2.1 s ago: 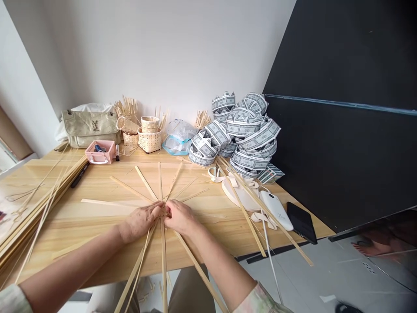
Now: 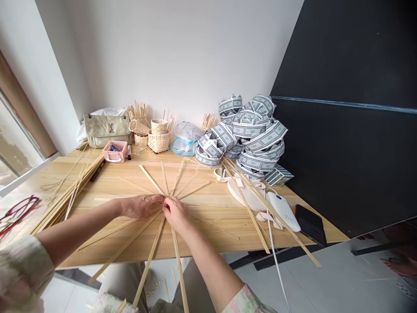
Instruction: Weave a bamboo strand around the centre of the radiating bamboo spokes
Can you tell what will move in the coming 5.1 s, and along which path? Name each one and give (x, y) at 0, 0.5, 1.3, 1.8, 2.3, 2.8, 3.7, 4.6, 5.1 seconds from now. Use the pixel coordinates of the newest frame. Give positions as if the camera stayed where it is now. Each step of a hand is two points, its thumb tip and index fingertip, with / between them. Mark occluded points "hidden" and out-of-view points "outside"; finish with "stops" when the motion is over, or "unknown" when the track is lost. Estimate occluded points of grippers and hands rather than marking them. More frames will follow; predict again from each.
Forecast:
thin bamboo weaving strand: (121, 227) (128, 169) (110, 248) (124, 221) (122, 199) (128, 199) (126, 190) (126, 195) (124, 199)
left hand: (148, 213)/(165, 205) (92, 269)/(132, 237) (128, 213)/(137, 212) (127, 229)/(141, 220) (138, 211)/(142, 214) (154, 214)/(151, 216) (160, 210)/(160, 216) (163, 205)/(168, 209) (162, 214)/(159, 215)
right hand: (165, 207)/(163, 209) (165, 206)/(162, 209) (165, 213)/(162, 215) (164, 215)/(161, 212) (165, 214)/(160, 209) (170, 215)/(163, 211) (172, 218)/(166, 212) (174, 211)/(170, 209) (174, 211)/(169, 209)

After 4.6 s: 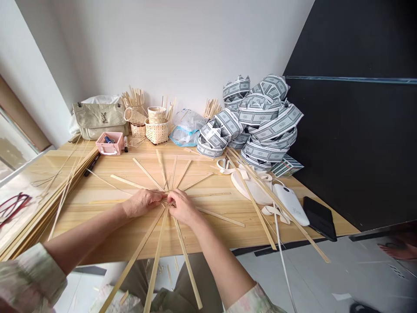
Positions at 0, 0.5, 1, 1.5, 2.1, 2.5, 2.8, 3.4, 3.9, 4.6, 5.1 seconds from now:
thin bamboo weaving strand: (121, 190) (119, 196) (116, 203) (115, 199) (115, 199) (117, 199) (116, 200) (117, 198) (119, 201) (116, 197) (136, 148)
left hand: (161, 201)/(167, 204) (161, 209)/(157, 211) (161, 207)/(160, 211) (161, 204)/(161, 209) (161, 202)/(161, 206) (160, 200)/(163, 206) (160, 200)/(160, 205) (162, 202)/(163, 206) (165, 202)/(169, 204) (162, 199)/(160, 202) unknown

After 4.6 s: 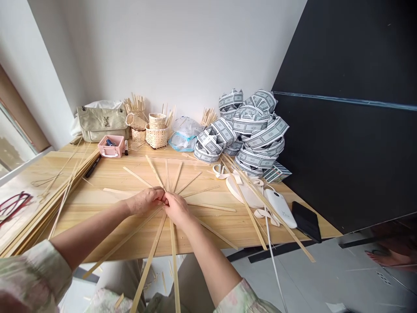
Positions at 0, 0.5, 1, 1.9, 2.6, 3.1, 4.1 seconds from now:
thin bamboo weaving strand: (117, 197) (138, 151) (126, 234) (89, 210) (123, 216) (124, 214) (130, 184)
right hand: (165, 205)/(163, 203) (167, 205)/(164, 205) (168, 208)/(166, 209) (166, 214)/(165, 215) (166, 214)/(164, 216) (162, 213)/(164, 211) (171, 215)/(164, 209)

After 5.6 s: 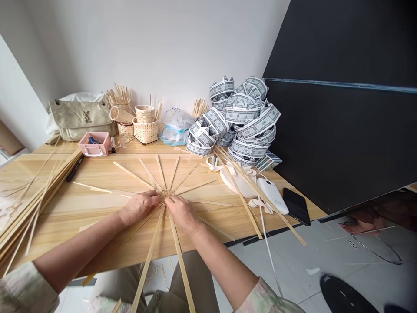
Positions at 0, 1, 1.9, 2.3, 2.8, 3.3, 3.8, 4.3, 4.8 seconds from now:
thin bamboo weaving strand: (114, 193) (107, 196) (99, 207) (161, 151) (166, 150) (120, 223) (129, 240) (121, 291) (145, 239)
left hand: (157, 202)/(156, 208) (158, 202)/(161, 203) (159, 202)/(161, 204) (115, 238)/(115, 236) (98, 266)/(105, 266) (125, 240)/(130, 224) (100, 271)/(114, 261) (112, 259)/(120, 236) (144, 240)/(137, 234)
right hand: (169, 203)/(166, 207) (173, 201)/(168, 203) (160, 204)/(159, 203) (163, 201)/(163, 203) (164, 202)/(162, 204) (165, 208)/(161, 211) (165, 209)/(161, 211) (167, 210)/(162, 214) (160, 212)/(158, 213)

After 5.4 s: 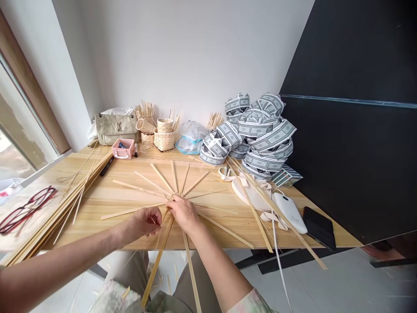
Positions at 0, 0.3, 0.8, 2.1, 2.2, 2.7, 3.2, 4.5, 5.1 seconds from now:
thin bamboo weaving strand: (142, 241) (130, 249) (134, 191) (132, 197) (131, 194) (134, 197) (135, 198) (135, 192) (133, 196)
left hand: (159, 226)/(158, 223) (154, 217)/(158, 217) (161, 211)/(165, 212) (171, 206)/(169, 212) (171, 206)/(169, 211) (175, 206)/(176, 209) (173, 205)/(174, 208) (172, 201)/(173, 205) (171, 201)/(173, 205)
right hand: (171, 209)/(166, 209) (171, 209)/(166, 209) (173, 212)/(168, 210) (183, 212)/(179, 207) (183, 212)/(179, 207) (186, 210)/(181, 206) (185, 209)/(180, 204) (188, 207)/(178, 203) (175, 206)/(175, 206)

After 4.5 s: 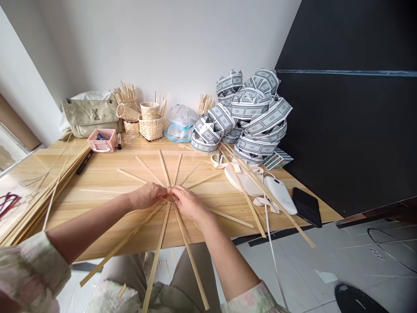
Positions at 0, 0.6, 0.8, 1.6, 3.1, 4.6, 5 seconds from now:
thin bamboo weaving strand: (117, 193) (115, 197) (126, 190) (163, 149) (115, 178) (116, 208) (112, 212)
left hand: (162, 198)/(162, 202) (161, 198)/(163, 202) (162, 196)/(165, 196) (147, 214)/(152, 214) (162, 195)/(160, 199) (90, 286)/(106, 262) (130, 241)/(136, 230)
right hand: (179, 202)/(168, 199) (165, 202)/(165, 202) (167, 199)/(166, 202) (170, 199)/(169, 204) (169, 205)/(167, 202) (167, 202)/(167, 204) (167, 202)/(167, 203)

